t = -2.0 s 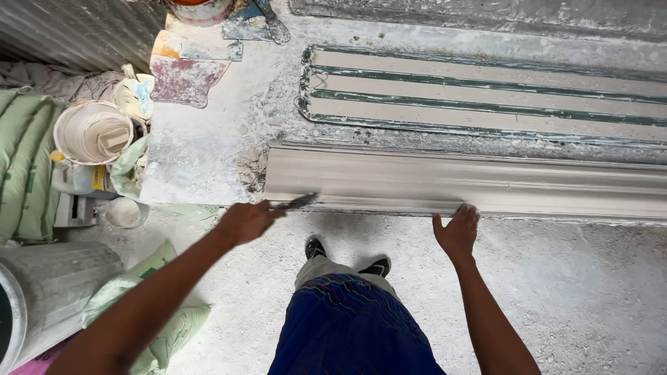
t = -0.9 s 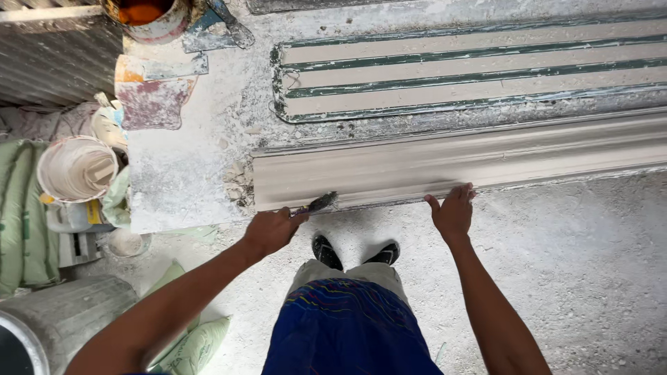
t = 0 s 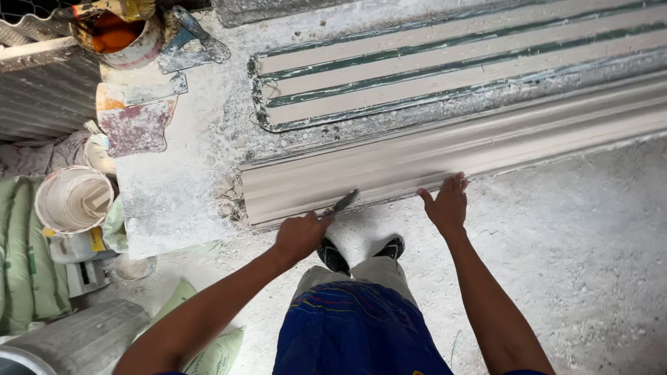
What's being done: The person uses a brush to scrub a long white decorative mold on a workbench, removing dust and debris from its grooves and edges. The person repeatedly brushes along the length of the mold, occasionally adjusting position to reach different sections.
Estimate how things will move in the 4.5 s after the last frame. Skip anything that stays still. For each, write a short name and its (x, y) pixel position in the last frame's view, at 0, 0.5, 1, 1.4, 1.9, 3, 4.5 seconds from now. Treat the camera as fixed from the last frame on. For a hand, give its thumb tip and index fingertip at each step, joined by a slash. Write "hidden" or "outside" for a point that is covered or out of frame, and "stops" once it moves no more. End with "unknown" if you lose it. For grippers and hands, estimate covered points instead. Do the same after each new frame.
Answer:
dark scraper with purple handle: (340, 205) (348, 197) (352, 202) (319, 207) (264, 220) (324, 206) (385, 195)
left hand: (319, 227)/(328, 217) (329, 221)/(338, 210) (334, 226)/(343, 215) (302, 228)/(314, 217) (246, 242)/(259, 229) (305, 227)/(315, 217) (377, 216)/(382, 207)
right hand: (417, 190)/(450, 176) (417, 191)/(446, 177) (417, 193)/(445, 178) (420, 192)/(450, 178) (414, 194)/(442, 179) (428, 197)/(437, 183) (548, 179)/(572, 163)

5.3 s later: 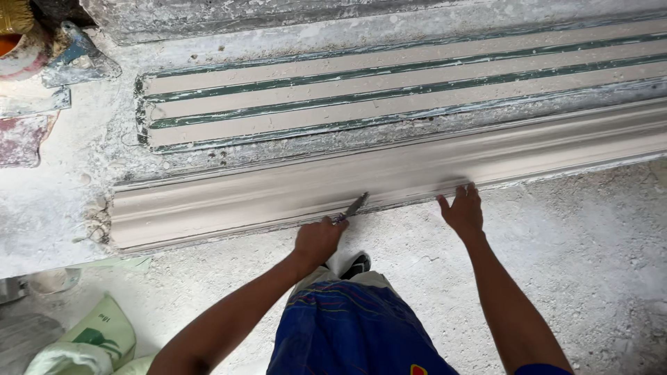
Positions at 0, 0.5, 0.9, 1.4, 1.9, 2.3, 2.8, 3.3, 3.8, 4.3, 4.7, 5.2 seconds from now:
dark scraper with purple handle: (351, 208) (379, 204) (380, 201) (363, 202) (377, 194) (368, 197) (403, 187) (448, 175) (467, 172) (474, 167) (462, 169) (461, 173)
left hand: (334, 232)/(346, 220) (367, 223)/(369, 218) (369, 221)/(369, 217) (346, 226)/(357, 215) (363, 215)/(371, 206) (361, 214)/(366, 206) (394, 206)/(395, 197) (429, 199)/(434, 192) (453, 193)/(453, 190) (461, 188)/(464, 180) (463, 187)/(462, 179) (457, 189)/(459, 181)
right hand: (441, 196)/(464, 185) (441, 197)/(464, 186) (441, 195)/(462, 186) (442, 192)/(463, 184) (451, 188)/(463, 175) (503, 185)/(518, 167) (500, 180)/(520, 161) (501, 179)/(515, 159) (499, 179)/(518, 161) (501, 174)/(524, 153) (568, 150)/(592, 130) (564, 149)/(597, 127)

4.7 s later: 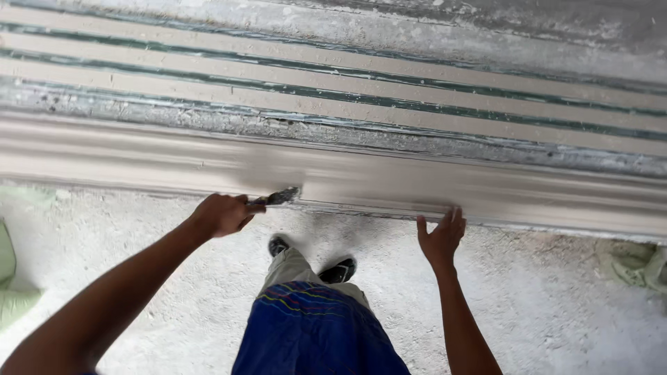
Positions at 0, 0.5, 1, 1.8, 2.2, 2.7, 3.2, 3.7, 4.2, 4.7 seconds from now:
dark scraper with purple handle: (273, 199) (276, 203) (279, 203) (311, 204) (316, 207) (328, 210) (345, 208) (373, 207) (396, 211) (403, 210)
left hand: (262, 217)/(273, 209) (260, 217)/(273, 211) (263, 219)/(276, 213) (291, 223)/(306, 214) (299, 223)/(309, 217) (308, 228)/(317, 220) (324, 225)/(335, 219) (353, 220)/(360, 216) (384, 226)/(389, 220) (390, 225)/(396, 220)
right hand: (417, 218)/(450, 206) (408, 216)/(451, 205) (403, 216)/(444, 205) (401, 219)/(443, 209) (400, 222)/(441, 212) (399, 224)/(440, 215) (406, 222)/(445, 212) (473, 240)/(503, 223) (511, 233)/(539, 223) (519, 232)/(539, 221)

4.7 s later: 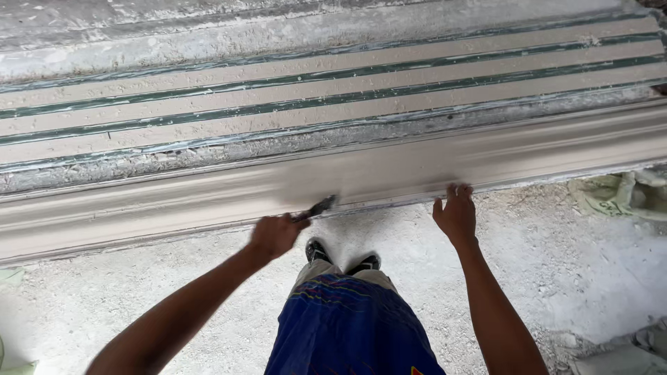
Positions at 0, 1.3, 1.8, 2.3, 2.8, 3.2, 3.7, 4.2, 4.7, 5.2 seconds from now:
dark scraper with purple handle: (315, 210) (439, 188) (382, 197) (420, 195) (412, 196) (459, 188) (453, 184) (481, 183) (503, 173) (533, 164)
left hand: (303, 228)/(312, 221) (425, 207)/(425, 204) (375, 213)/(378, 206) (410, 214)/(415, 206) (394, 214)/(405, 205) (444, 209)/(449, 201) (444, 206)/(446, 198) (481, 199)/(480, 194) (497, 188)/(496, 185) (513, 184)/(518, 179)
right hand: (438, 201)/(453, 186) (465, 194)/(469, 180) (530, 192)/(549, 175) (538, 191)/(548, 172) (526, 191)/(540, 170) (538, 190)/(546, 172) (602, 178)/(601, 160) (613, 170)/(632, 152) (606, 164)/(627, 148) (591, 166)/(614, 146)

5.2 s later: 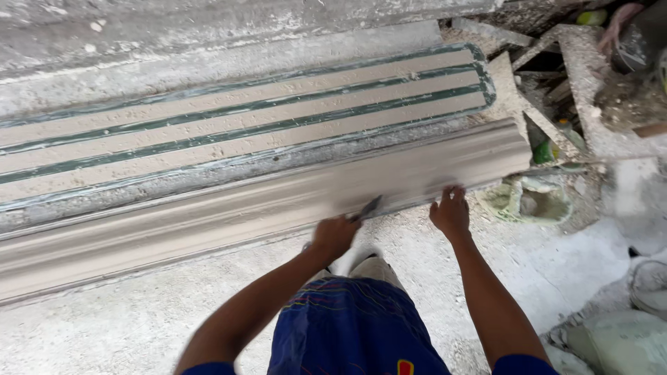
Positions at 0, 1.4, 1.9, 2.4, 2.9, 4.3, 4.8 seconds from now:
dark scraper with purple handle: (366, 210) (447, 191) (500, 179) (509, 180) (522, 177) (525, 195) (371, 305)
left hand: (348, 232)/(355, 226) (442, 210)/(445, 203) (484, 201)/(488, 192) (503, 203)/(504, 194) (512, 198)/(508, 198) (516, 214)/(521, 207) (387, 323)/(358, 314)
right hand: (433, 203)/(450, 184) (542, 176)/(558, 157) (552, 170)/(553, 159) (552, 178)/(545, 169) (547, 183)/(539, 172) (524, 220)/(523, 230) (438, 270)/(440, 273)

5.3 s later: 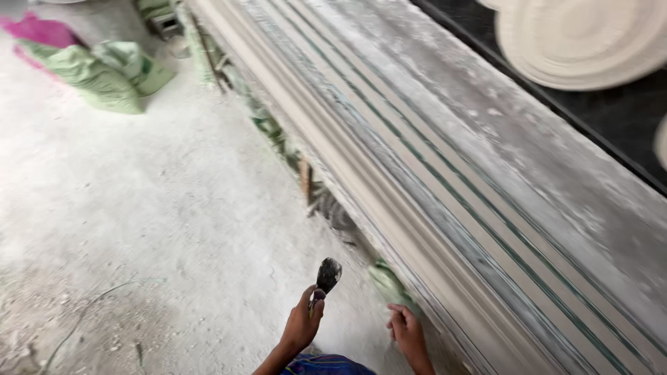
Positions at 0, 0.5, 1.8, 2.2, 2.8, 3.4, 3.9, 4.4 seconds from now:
dark scraper with purple handle: (323, 284) (264, 212) (196, 13) (223, 16) outside outside (226, 2) (236, 4)
left hand: (322, 303)/(315, 288) (263, 218)/(257, 212) (195, 15)/(196, 22) (227, 20)/(225, 27) outside (226, 14)/(227, 14) (226, 14)/(229, 11) outside
right hand: (393, 312)/(387, 311) (312, 222)/(308, 224) (234, 52)/(235, 59) (220, 19)/(228, 14) outside/(230, 1) outside/(228, 2) (222, 0)/(230, 3) outside/(235, 10)

